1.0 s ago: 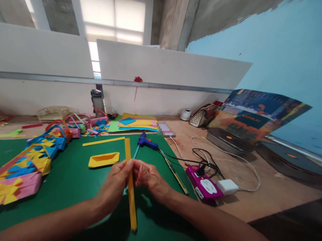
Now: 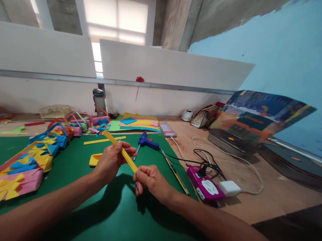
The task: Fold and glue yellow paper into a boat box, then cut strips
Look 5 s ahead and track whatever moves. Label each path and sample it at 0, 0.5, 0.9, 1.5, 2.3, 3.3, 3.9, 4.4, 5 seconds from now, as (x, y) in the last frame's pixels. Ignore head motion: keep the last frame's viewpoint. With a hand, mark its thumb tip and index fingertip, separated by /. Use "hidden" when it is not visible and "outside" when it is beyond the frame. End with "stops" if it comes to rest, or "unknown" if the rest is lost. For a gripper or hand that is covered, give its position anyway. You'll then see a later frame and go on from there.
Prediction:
folded yellow paper strip: (126, 156) (124, 152) (120, 174) (126, 179) (121, 186) (127, 190) (120, 195) (120, 189) (119, 190)
left hand: (123, 140)/(129, 145) (119, 137)/(124, 140) (100, 170)/(93, 179) (108, 181)/(112, 184) (112, 193)/(122, 187) (120, 200)/(126, 189) (122, 190)/(122, 191) (123, 229)/(132, 188) (93, 237)/(104, 197)
right hand: (133, 171)/(134, 181) (137, 172)/(135, 181) (143, 173)/(145, 185) (145, 173)/(139, 175) (135, 188)/(124, 186) (145, 184)/(143, 184) (133, 191)/(133, 191) (138, 193)/(132, 186) (153, 186)/(148, 183)

